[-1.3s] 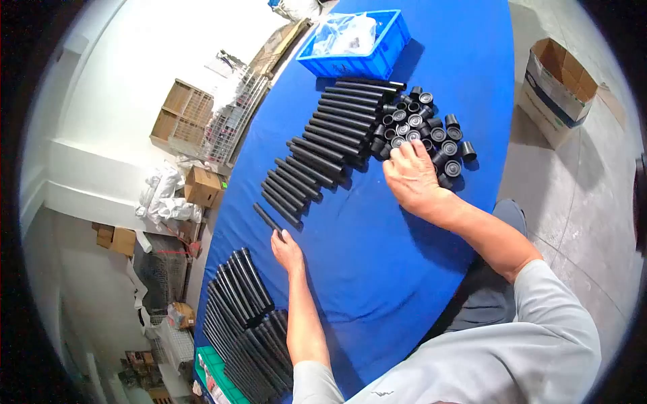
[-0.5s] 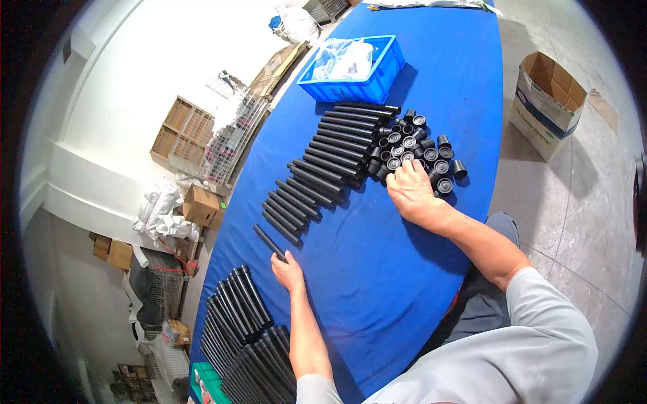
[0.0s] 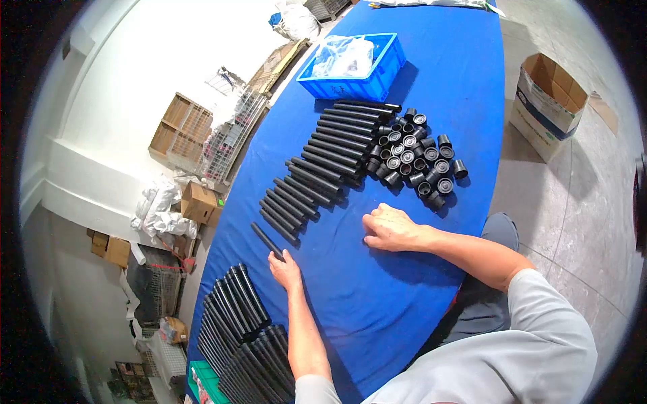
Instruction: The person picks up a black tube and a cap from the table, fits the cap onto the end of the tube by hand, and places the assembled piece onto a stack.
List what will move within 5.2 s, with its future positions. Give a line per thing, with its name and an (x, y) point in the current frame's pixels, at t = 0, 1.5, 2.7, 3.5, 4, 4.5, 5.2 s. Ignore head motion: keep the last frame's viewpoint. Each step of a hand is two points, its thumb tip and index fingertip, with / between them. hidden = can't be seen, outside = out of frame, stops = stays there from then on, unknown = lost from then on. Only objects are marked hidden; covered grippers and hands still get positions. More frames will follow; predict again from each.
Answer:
black tube: (268, 241) (276, 259) (356, 325) (360, 337) (320, 339) (355, 332) (360, 319)
left hand: (285, 251)/(272, 252) (290, 278)/(276, 273) (363, 338)/(349, 333) (353, 352)/(361, 339) (313, 351)/(309, 331) (361, 348)/(358, 333) (377, 342)/(371, 326)
right hand: (369, 240)/(374, 230) (361, 284)/(364, 277) (361, 326)/(348, 323) (369, 333)/(353, 329) (361, 320)/(349, 318) (366, 331)/(343, 327) (355, 320)/(362, 310)

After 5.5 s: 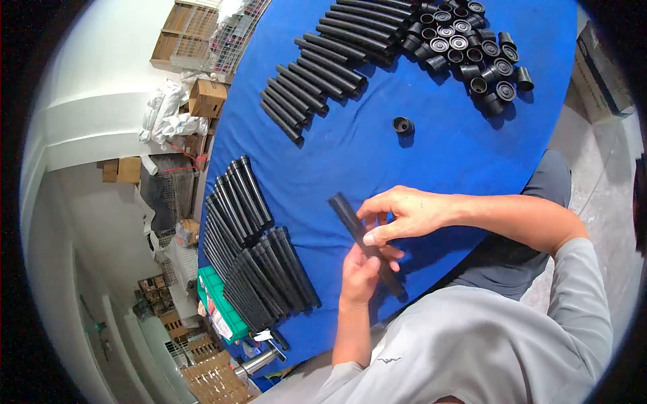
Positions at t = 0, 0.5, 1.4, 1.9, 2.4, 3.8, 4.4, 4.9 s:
black tube: (366, 244) (348, 239) (329, 203) (328, 202) (326, 201) (325, 200) (321, 168) (327, 168)
black plastic cap: (403, 126) (403, 126) (403, 126) (389, 145) (377, 170) (375, 176) (382, 151) (384, 144)
left hand: (375, 257)/(383, 239) (316, 247)/(331, 231) (336, 202)/(331, 188) (339, 195)/(336, 182) (339, 193)/(335, 183) (344, 192)/(341, 182) (337, 160)/(337, 152) (346, 163)/(340, 153)
right hand: (368, 241)/(363, 223) (371, 249)/(338, 227) (376, 188)/(368, 153) (392, 151)/(389, 134) (377, 184)/(371, 166) (376, 188)/(367, 171) (376, 165)/(369, 146) (377, 163)/(370, 139)

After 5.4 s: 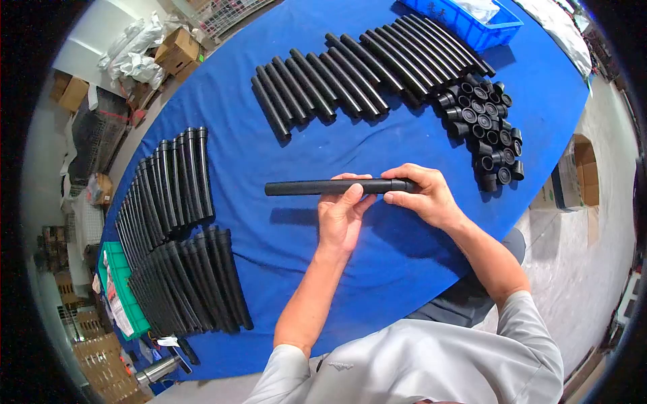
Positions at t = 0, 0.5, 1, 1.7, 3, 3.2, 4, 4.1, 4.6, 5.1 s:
black plastic cap: (409, 186) (400, 184) (397, 180) (402, 182) (403, 186) (403, 186) (403, 188) (403, 188) (402, 189) hidden
left hand: (356, 188)/(354, 177) (332, 176)/(333, 163) (328, 176)/(325, 168) (333, 177)/(330, 168) (326, 178)/(330, 170) (325, 179)/(328, 171) (328, 175)/(329, 169) (329, 176)/(329, 169) stops

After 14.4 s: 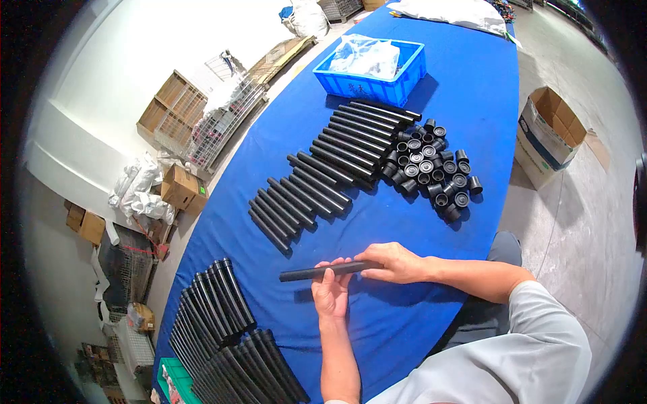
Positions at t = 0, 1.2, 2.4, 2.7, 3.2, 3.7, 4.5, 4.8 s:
black tube: (326, 271) (343, 296) (218, 303) stops
black plastic cap: hidden (385, 263) (205, 270) stops
left hand: (327, 271)/(327, 263) (350, 307)/(344, 292) (217, 295)/(211, 296) (226, 277)/(215, 275) (286, 221)/(272, 210) (287, 218)/(273, 211) (283, 217)/(263, 206) (287, 233)/(268, 219)
right hand: (367, 277)/(357, 260) (373, 285)/(366, 280) (364, 274)/(356, 258) (364, 275)/(355, 260) (364, 274)/(357, 260) (364, 275)/(358, 261) stops

